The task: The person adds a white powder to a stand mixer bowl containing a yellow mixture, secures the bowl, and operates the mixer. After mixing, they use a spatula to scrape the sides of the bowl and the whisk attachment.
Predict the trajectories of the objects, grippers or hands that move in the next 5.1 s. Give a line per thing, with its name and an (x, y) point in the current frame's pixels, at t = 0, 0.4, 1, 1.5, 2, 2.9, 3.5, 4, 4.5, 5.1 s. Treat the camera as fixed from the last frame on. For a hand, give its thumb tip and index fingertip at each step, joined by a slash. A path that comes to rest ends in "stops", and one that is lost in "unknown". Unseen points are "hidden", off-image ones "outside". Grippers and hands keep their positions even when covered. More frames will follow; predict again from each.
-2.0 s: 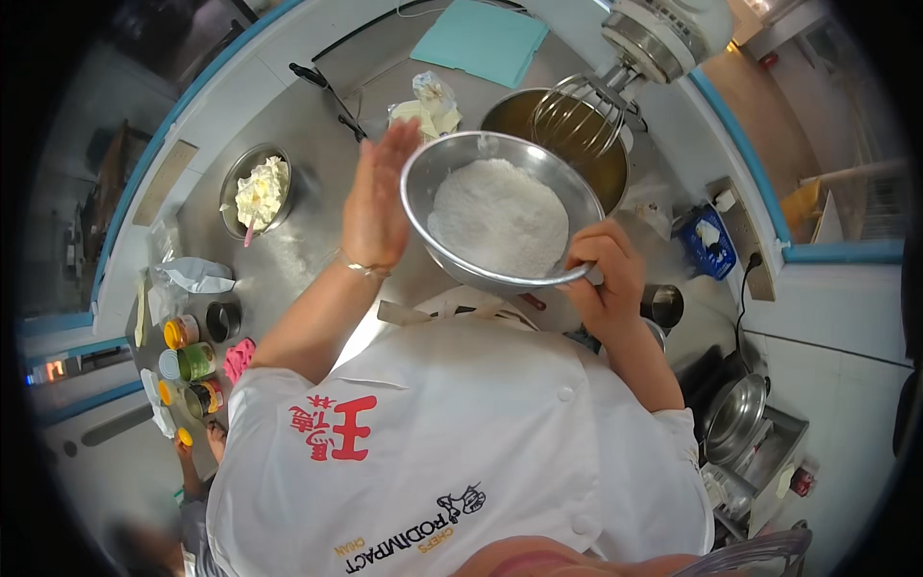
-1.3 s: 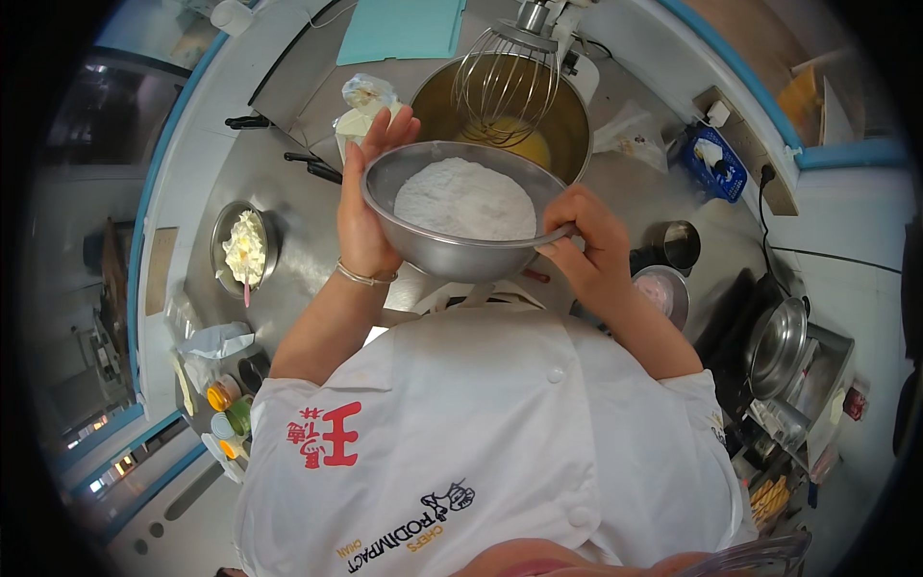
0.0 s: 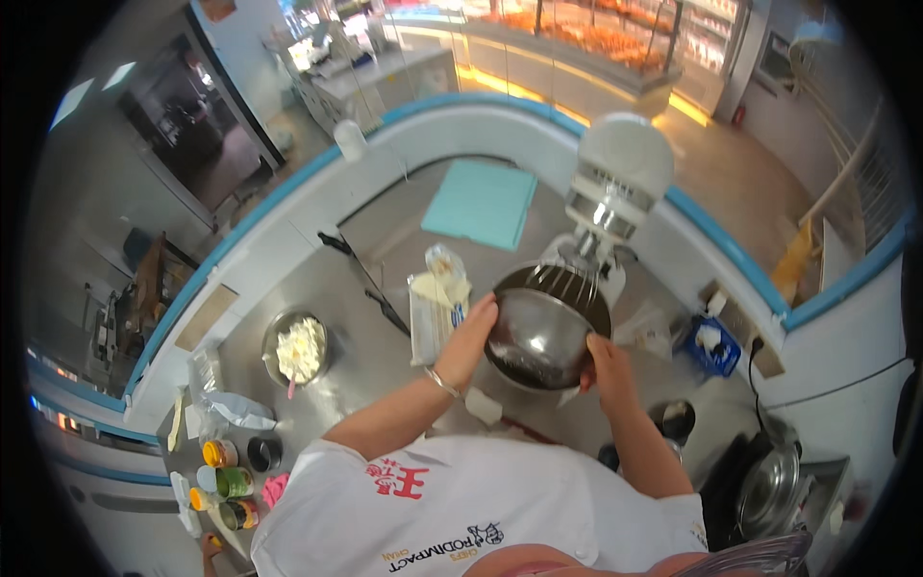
small steel bowl: (538, 339) (545, 335) (552, 330) (562, 322) (558, 316) (571, 318) (565, 331) (469, 411) (378, 396) (369, 382)
left hand: (497, 309)/(494, 294) (484, 319)/(478, 293) (454, 301)/(450, 267) (516, 295)/(519, 261) (508, 285)/(512, 251) (555, 376)/(567, 334) (493, 332)/(472, 278) (387, 377)/(417, 377) (360, 424)/(356, 412) (368, 408)/(370, 412)
right hand: (592, 337)/(581, 355) (604, 327)/(589, 346) (613, 316)/(597, 333) (617, 312)/(599, 324) (616, 304)/(597, 318) (621, 311)/(600, 321) (626, 322)/(600, 335) (521, 450)/(523, 432) (516, 432)/(508, 407) (540, 432)/(534, 414)

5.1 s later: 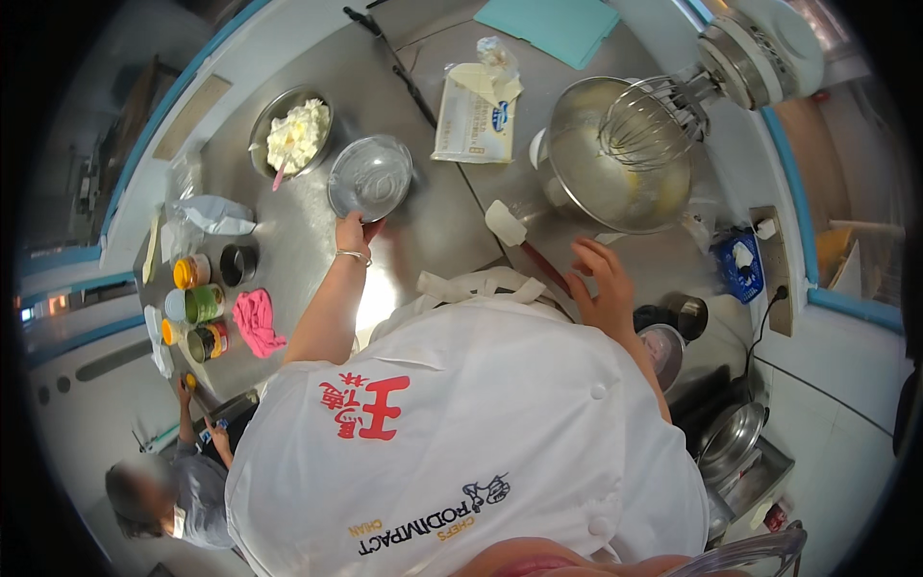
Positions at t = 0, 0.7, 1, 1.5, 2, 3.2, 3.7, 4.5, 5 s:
small steel bowl: (371, 177) (370, 152) stops
large steel mixer bowl: (617, 156) (634, 149) (642, 151) (639, 129) (628, 170) (616, 156) (635, 157) stops
white stand mixer head with whisk: (759, 55) (759, 55) (746, 62) (730, 70) (704, 78) stops
left hand: (364, 208)/(365, 214) (563, 164)/(543, 153) (565, 173)/(563, 160) (580, 140)/(586, 143) (573, 158)/(582, 135) (523, 147)/(529, 121) (555, 108)/(543, 85) (556, 123)/(552, 91) (554, 123)/(551, 89)
right hand: (575, 272)/(578, 248) (766, 108)/(795, 89) (762, 36)/(798, 12) (692, 77)/(705, 43) (656, 159)/(687, 135) (689, 146)/(692, 139) (695, 115)/(686, 118) (692, 125)/(684, 141) (695, 129)/(702, 124)

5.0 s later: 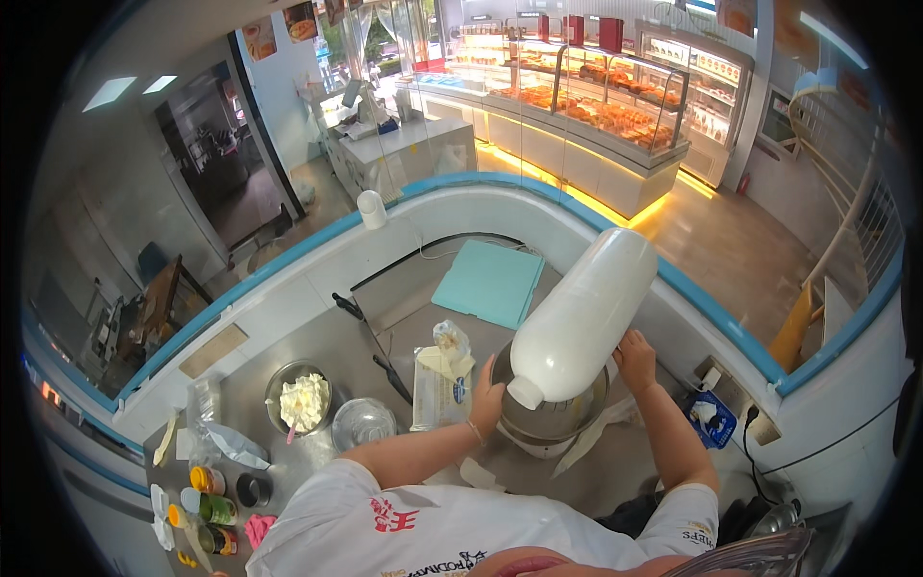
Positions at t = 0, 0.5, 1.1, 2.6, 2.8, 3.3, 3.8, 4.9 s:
large steel mixer bowl: (552, 398) (548, 396) (548, 407) (552, 400) (550, 398) (544, 393) (531, 393) (534, 398)
right hand: (613, 346)/(618, 339) (612, 325)/(606, 339) (625, 323)/(612, 346) (625, 319)/(609, 343) (619, 316)/(604, 339) (617, 375)/(620, 373) (596, 360)/(600, 349) (600, 356)/(599, 358)

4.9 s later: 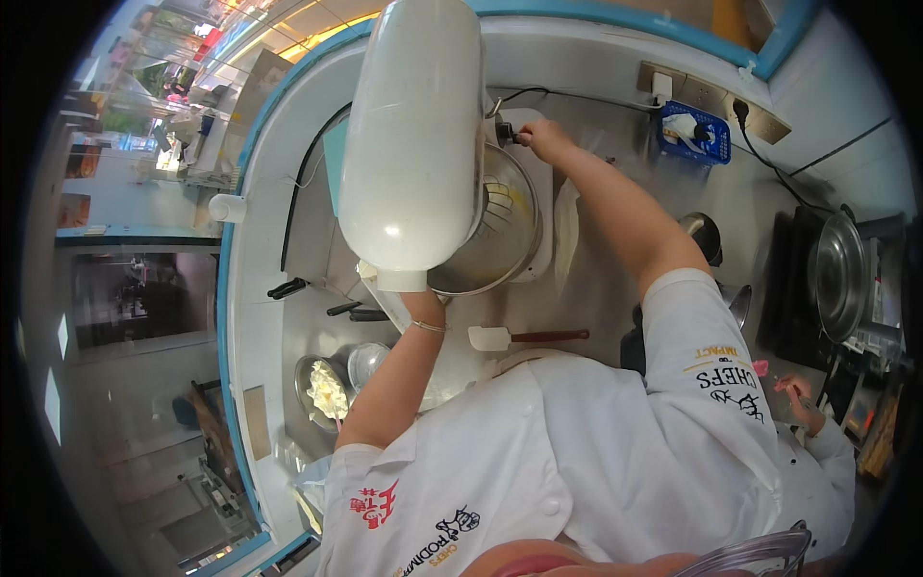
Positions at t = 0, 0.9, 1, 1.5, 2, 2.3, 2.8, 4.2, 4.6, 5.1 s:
left hand: (414, 261)/(407, 249) (409, 253)/(398, 240) (408, 254)/(398, 243) (418, 259)/(409, 250) (416, 256)/(412, 247) (412, 249)/(407, 232) (417, 249)/(401, 231) (416, 246)/(400, 228) (422, 246)/(399, 227) (433, 244)/(409, 225)
right hand: (517, 137)/(520, 139) (505, 135)/(505, 121) (506, 137)/(505, 122) (504, 132)/(506, 119) (512, 127)/(518, 109) (511, 156)/(509, 140) (519, 162)/(511, 139) (518, 162)/(508, 140) (526, 161)/(517, 139) (524, 157)/(517, 139)

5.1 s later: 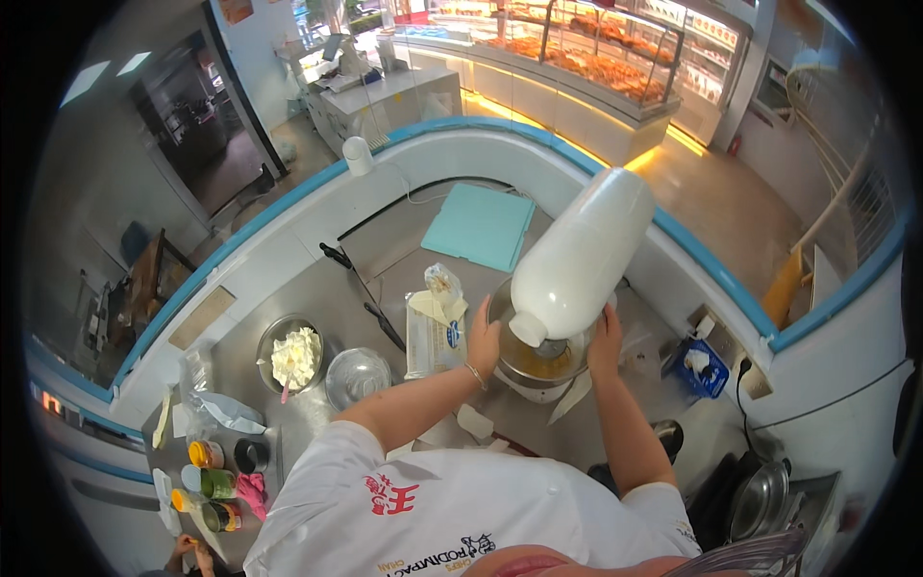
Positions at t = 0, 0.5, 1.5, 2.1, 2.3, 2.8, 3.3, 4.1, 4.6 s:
right hand: (602, 316)/(604, 302) (602, 319)/(603, 302) (601, 320)/(603, 302) (595, 318)/(599, 303) (601, 306)/(602, 297) (589, 295)/(596, 282) (592, 290)/(595, 282) (591, 289)/(594, 283) (592, 295)/(590, 294)

